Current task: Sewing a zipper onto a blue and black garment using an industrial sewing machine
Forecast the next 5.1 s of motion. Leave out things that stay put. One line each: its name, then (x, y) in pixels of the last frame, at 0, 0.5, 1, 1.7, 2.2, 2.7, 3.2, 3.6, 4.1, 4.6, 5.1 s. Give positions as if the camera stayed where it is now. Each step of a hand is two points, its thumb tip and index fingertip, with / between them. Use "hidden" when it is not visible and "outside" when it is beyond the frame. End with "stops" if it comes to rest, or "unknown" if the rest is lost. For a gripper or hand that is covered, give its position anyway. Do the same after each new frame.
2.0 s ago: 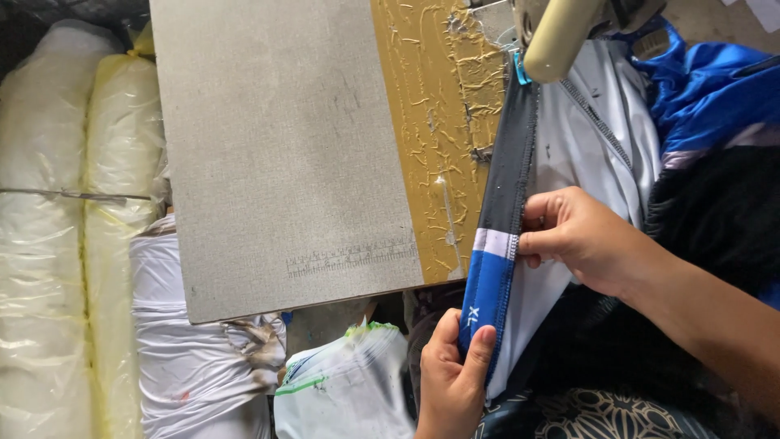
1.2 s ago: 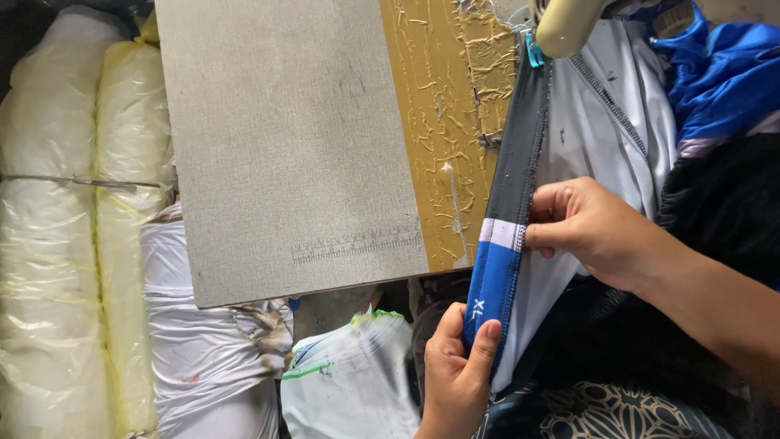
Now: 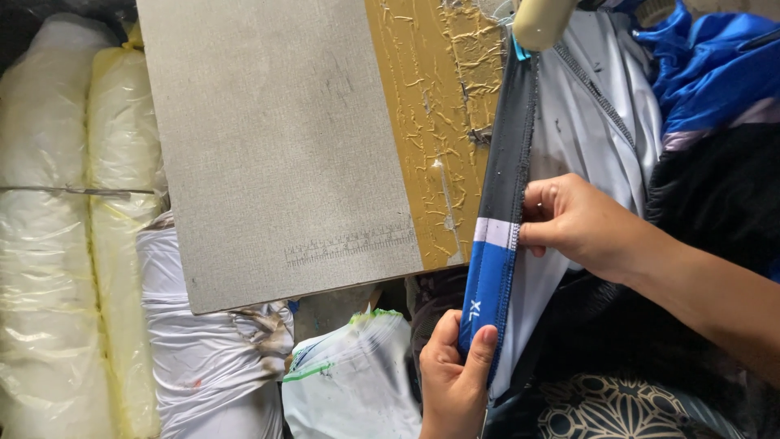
left hand: (490, 326)/(486, 343) (508, 340)/(490, 350) (516, 350)/(493, 365) (518, 355)/(493, 365) (505, 358)/(500, 334) (515, 356)/(499, 336) (520, 357)/(501, 348) (522, 358)/(502, 350) (532, 362)/(507, 359) (534, 363)/(508, 356) (534, 364)/(509, 352)
right hand: (504, 240)/(494, 235) (513, 246)/(495, 244) (525, 236)/(522, 242) (522, 258)/(520, 263) (529, 244)/(526, 245) (518, 267)/(515, 270) (525, 268)/(525, 267) (523, 283)/(525, 286) (524, 290)/(527, 290) (521, 307)/(527, 310) (518, 324)/(525, 329)

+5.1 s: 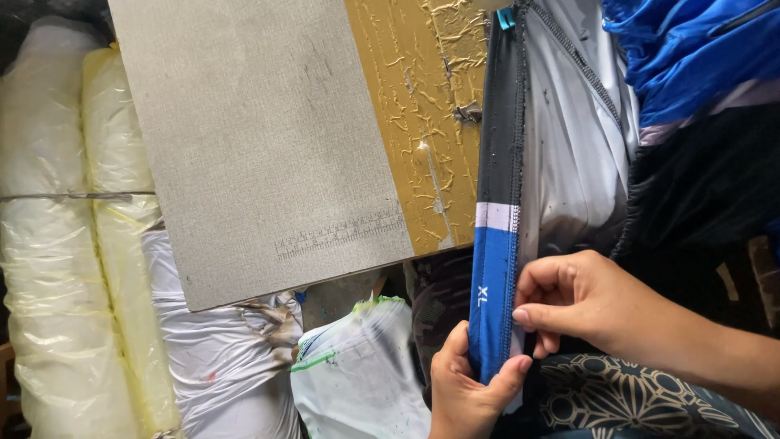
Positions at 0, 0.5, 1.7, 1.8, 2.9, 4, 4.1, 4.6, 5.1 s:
blue and black garment: (576, 149) (577, 147) (575, 150) (569, 152) (566, 130) (573, 150) stops
left hand: (529, 358)/(504, 346) (535, 363)/(510, 328) (537, 367)/(494, 355) (510, 348)/(469, 316) (484, 343)/(481, 353) (492, 353)/(484, 362) (495, 356)/(487, 365) (500, 358)/(490, 369) (490, 352)/(484, 341)
right hand: (511, 319)/(518, 323) (513, 333)/(519, 339) (511, 353)/(521, 360) (517, 337)/(506, 324) (564, 167)/(552, 163) (500, 231)/(493, 223) (498, 233)/(490, 223) (493, 277)/(487, 271) (492, 284)/(486, 279)

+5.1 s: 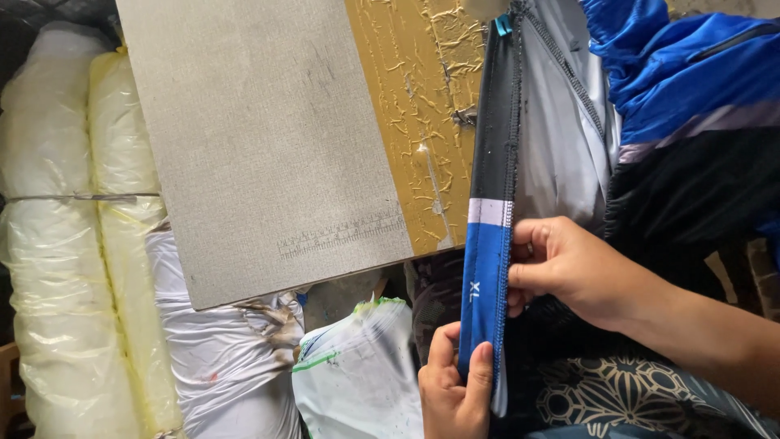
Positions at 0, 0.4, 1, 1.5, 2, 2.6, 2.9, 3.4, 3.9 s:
left hand: (488, 346)/(482, 335) (490, 347)/(484, 346) (490, 346)/(485, 349) (500, 349)/(487, 361) (513, 358)/(490, 367) (513, 358)/(486, 365) (518, 374)/(493, 370) (524, 381)/(493, 377) (526, 385)/(495, 374)
right hand: (490, 279)/(485, 274) (492, 275)/(484, 268) (488, 275)/(480, 268) (488, 307)/(478, 310) (495, 318)/(485, 319) (490, 306)/(484, 303) (504, 341)/(493, 340) (513, 350)/(499, 353) (512, 349)/(511, 354)

